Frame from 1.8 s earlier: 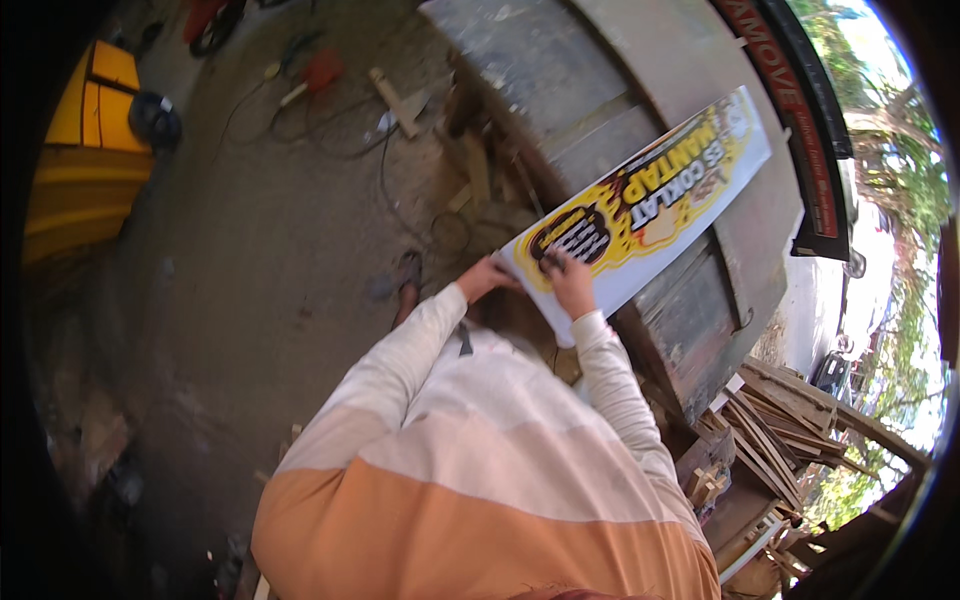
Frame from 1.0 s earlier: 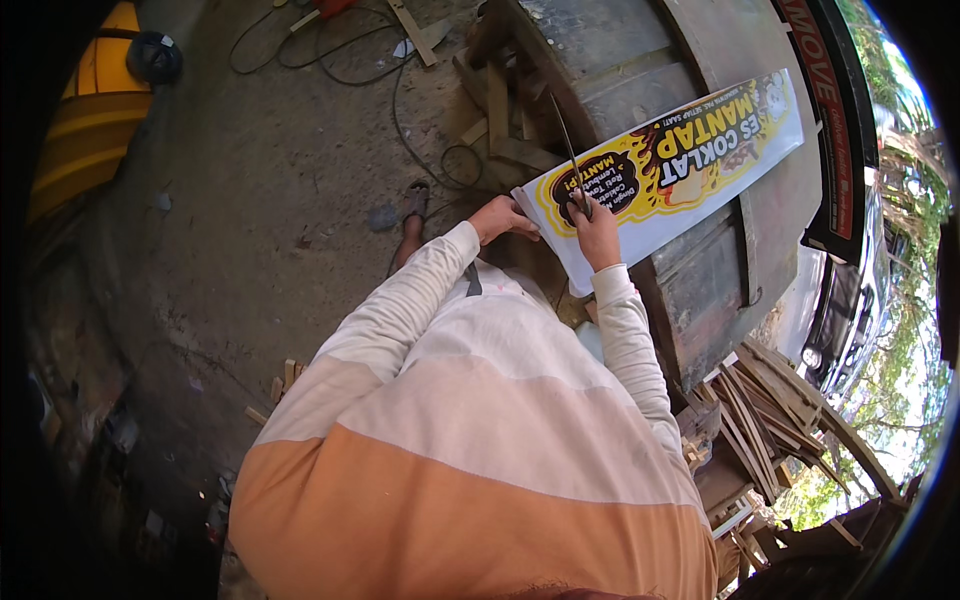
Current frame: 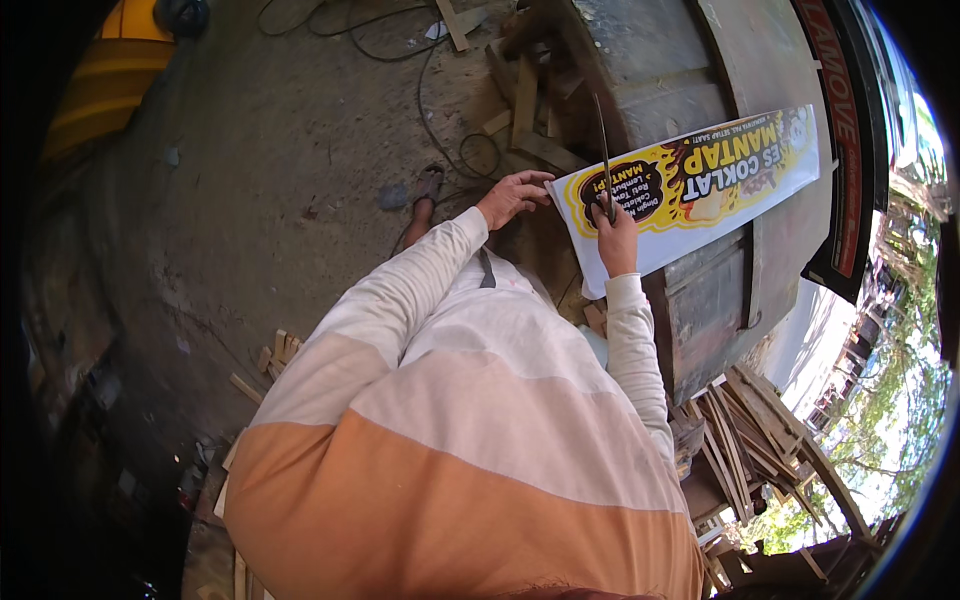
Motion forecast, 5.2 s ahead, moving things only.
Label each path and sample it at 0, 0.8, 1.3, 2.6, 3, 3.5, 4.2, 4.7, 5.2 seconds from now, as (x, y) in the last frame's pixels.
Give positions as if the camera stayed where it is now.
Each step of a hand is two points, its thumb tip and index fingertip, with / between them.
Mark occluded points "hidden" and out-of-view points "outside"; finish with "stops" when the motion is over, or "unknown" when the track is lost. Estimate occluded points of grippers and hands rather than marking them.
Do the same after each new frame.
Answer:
printed Es Coklat Mantap sign: (693, 184) (742, 195) (732, 219) (706, 193) (709, 182) (702, 187) (705, 204) stops
long knife with dark handle: (606, 168) (647, 290) (646, 289) (646, 293) (638, 306) (641, 297) (638, 280) (653, 268) (649, 266)
left hand: (543, 193)/(552, 180) (554, 195)/(577, 196) (565, 222)/(604, 237) (558, 219)/(588, 171) (549, 213)/(561, 200) (555, 216)/(559, 212) (569, 236)/(572, 229) (569, 236)/(572, 228) (566, 240)/(567, 235)
right hand: (596, 207)/(603, 200) (620, 291)/(621, 290) (612, 283)/(606, 281) (616, 289)/(614, 287) (605, 298)/(607, 294) (600, 295)/(605, 292) (595, 287)/(600, 285) (603, 273)/(613, 280) (602, 272)/(612, 282)

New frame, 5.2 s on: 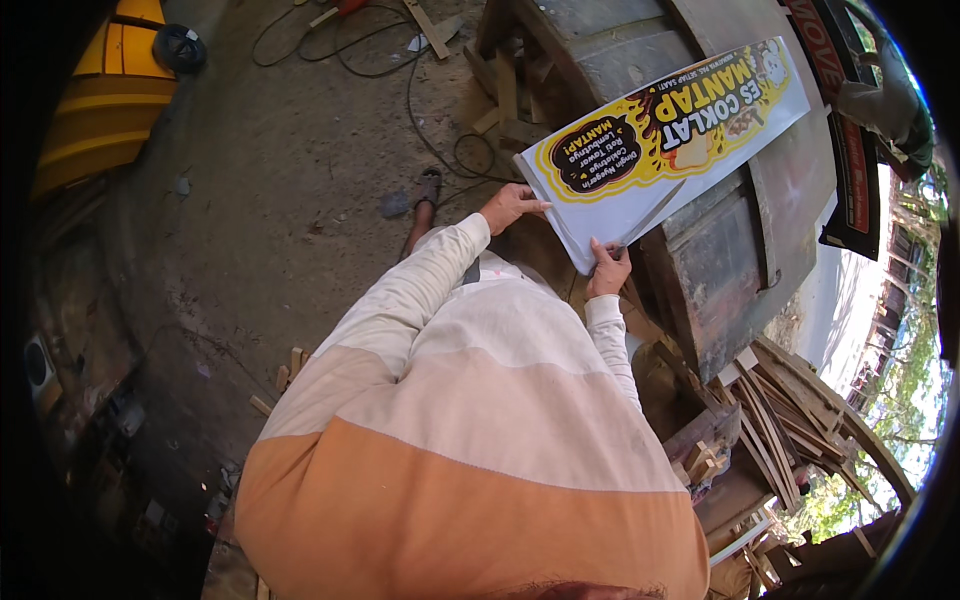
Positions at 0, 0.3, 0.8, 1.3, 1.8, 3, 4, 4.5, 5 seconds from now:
long knife with dark handle: (642, 226) (642, 220) (609, 217) (549, 176) (548, 178) (551, 183) (562, 217) (569, 233) (578, 230)
white sticker offcut strip: hidden hidden hidden hidden hidden (537, 184) (543, 204) (540, 214) (542, 213)
left hand: (546, 207)/(549, 204) (541, 207)/(543, 208) (520, 158)/(526, 156) (524, 160)/(525, 160) (524, 159)/(526, 161) (522, 170)/(524, 174) (509, 185)/(510, 187) (503, 197)/(504, 198) (527, 229)/(526, 219)
right hand: (593, 240)/(605, 249) (594, 242)/(606, 249) (610, 253)/(615, 245) (574, 213)/(576, 196) (572, 209)/(573, 194) (583, 214)/(581, 207) (591, 236)/(591, 235) (597, 253)/(596, 248) (609, 263)/(609, 254)

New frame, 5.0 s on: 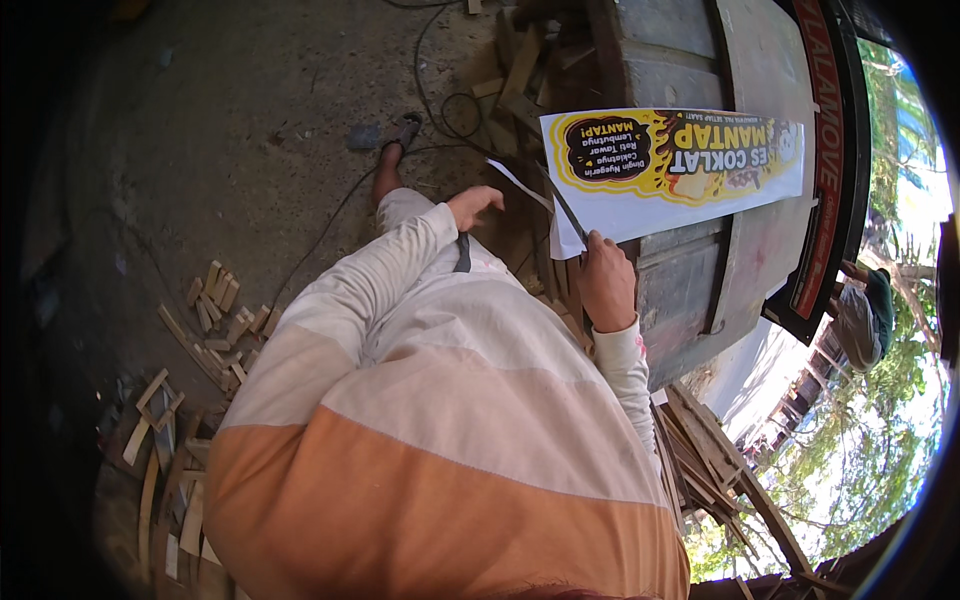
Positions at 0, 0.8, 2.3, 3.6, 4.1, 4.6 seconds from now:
printed Es Coklat Mantap sign: (682, 167) (682, 167) (682, 167) (682, 167) (699, 161) (675, 136)
long knife with dark handle: (570, 214) (571, 228) hidden (640, 387) (654, 348) (666, 332)
white sticker offcut strip: (525, 189) (521, 187) (498, 188) (632, 339) hidden hidden
left hand: (505, 199)/(505, 190) (549, 215)/(550, 208) (514, 212)/(514, 206) (629, 343)/(640, 342) (567, 220)/(538, 226) (548, 168)/(550, 163)
right hand: (591, 257)/(593, 248) (589, 259)/(591, 253) (562, 300)/(563, 305) (643, 395)/(627, 392) (629, 346)/(631, 353) (644, 334)/(647, 346)

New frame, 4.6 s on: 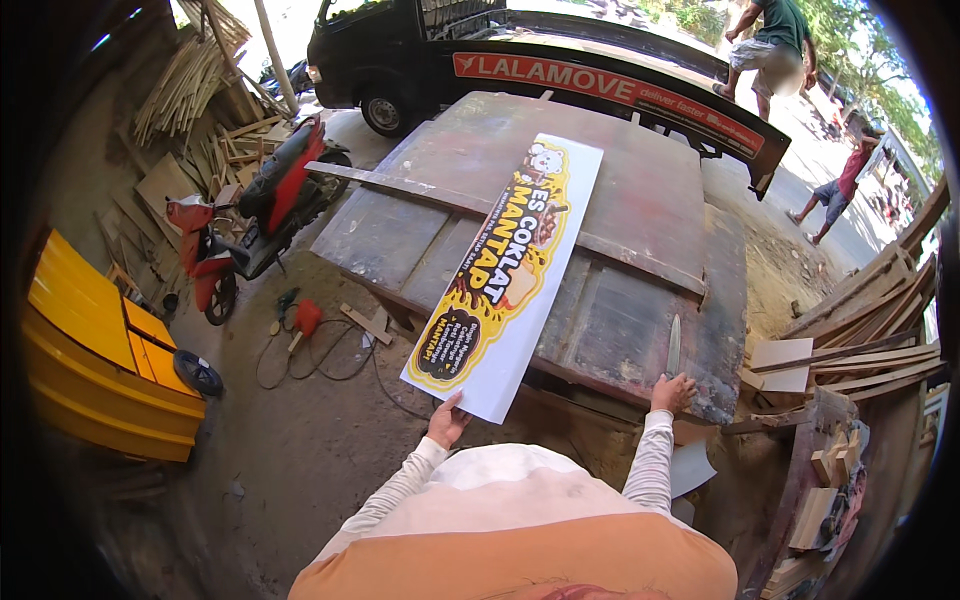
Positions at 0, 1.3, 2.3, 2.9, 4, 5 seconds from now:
printed Es Coklat Mantap sign: (510, 273) (443, 286) (458, 323) (459, 326) (464, 326) (471, 330)
left hand: (459, 392)/(462, 387) (281, 335)/(292, 321) (344, 254)/(336, 249) (454, 295)/(453, 268) (455, 293)/(449, 262) (515, 269)/(501, 240)
right hand: (666, 378)/(682, 379) (488, 292)/(488, 279) (445, 353)/(453, 348) (470, 363)/(474, 361) (468, 362)/(469, 359) (492, 376)/(492, 375)

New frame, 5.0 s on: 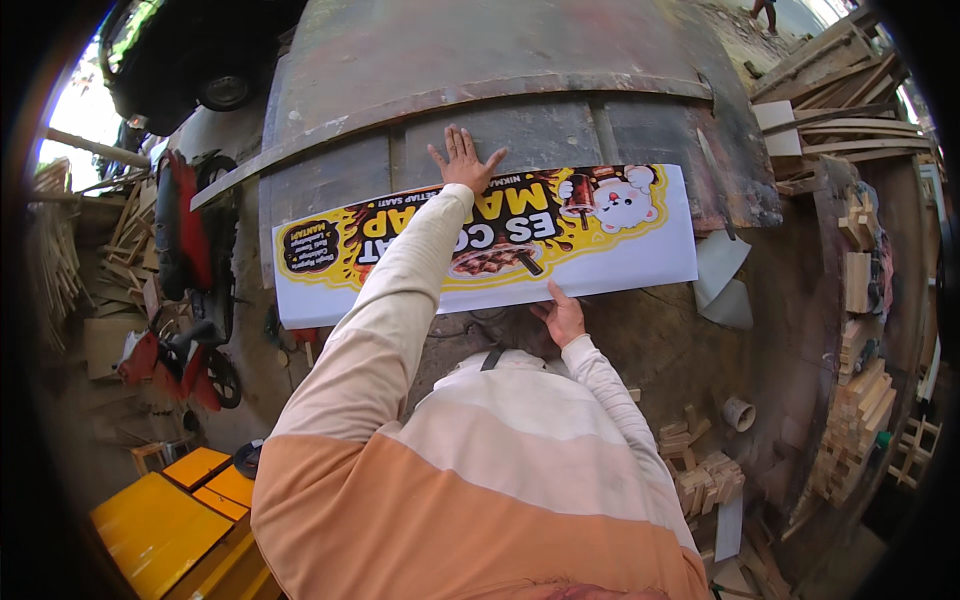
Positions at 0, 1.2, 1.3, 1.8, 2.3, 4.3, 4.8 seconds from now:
printed Es Coklat Mantap sign: (487, 243) (480, 242) (482, 242) (483, 244) (483, 240) (466, 247) (441, 237)
long knife with dark handle: (714, 183) (714, 183) (714, 183) (714, 183) (714, 183) (714, 183) (488, 203)
left hand: (502, 153)/(462, 130) (485, 179)/(437, 162) (491, 193)/(439, 163) (489, 180)/(430, 164) (496, 188)/(436, 166) (331, 323)/(344, 332) (294, 306)/(299, 307)
right hand: (552, 283)/(547, 279) (552, 277)/(550, 269) (551, 278)/(550, 271) (552, 281)/(550, 275) (567, 280)/(559, 277) (728, 183)/(732, 182) (522, 214)/(526, 208)

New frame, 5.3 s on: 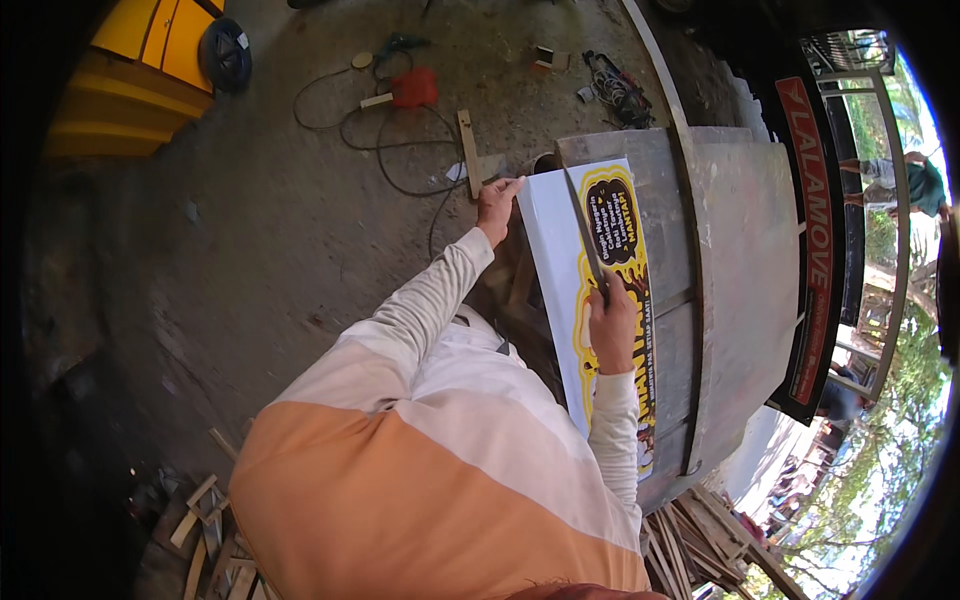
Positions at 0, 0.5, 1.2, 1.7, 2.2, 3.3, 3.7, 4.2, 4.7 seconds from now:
long knife with dark handle: (586, 240) (544, 191) (571, 194) (546, 196) (537, 197) (523, 210) (527, 233) (544, 267) (551, 296)
left hand: (522, 180)/(525, 185) (527, 179)/(520, 192) (546, 214)/(541, 201) (536, 186)/(532, 187) (524, 181)/(522, 191) (513, 191)/(514, 205) (504, 207)/(506, 220) (492, 218)/(495, 229) (480, 223)/(484, 232)
right hand: (599, 294)/(603, 274) (575, 243)/(574, 214) (586, 247)/(590, 220) (575, 244)/(573, 216) (569, 242)/(565, 214) (556, 239)/(553, 232) (562, 256)/(561, 253) (563, 285)/(565, 283) (570, 316)/(569, 302)

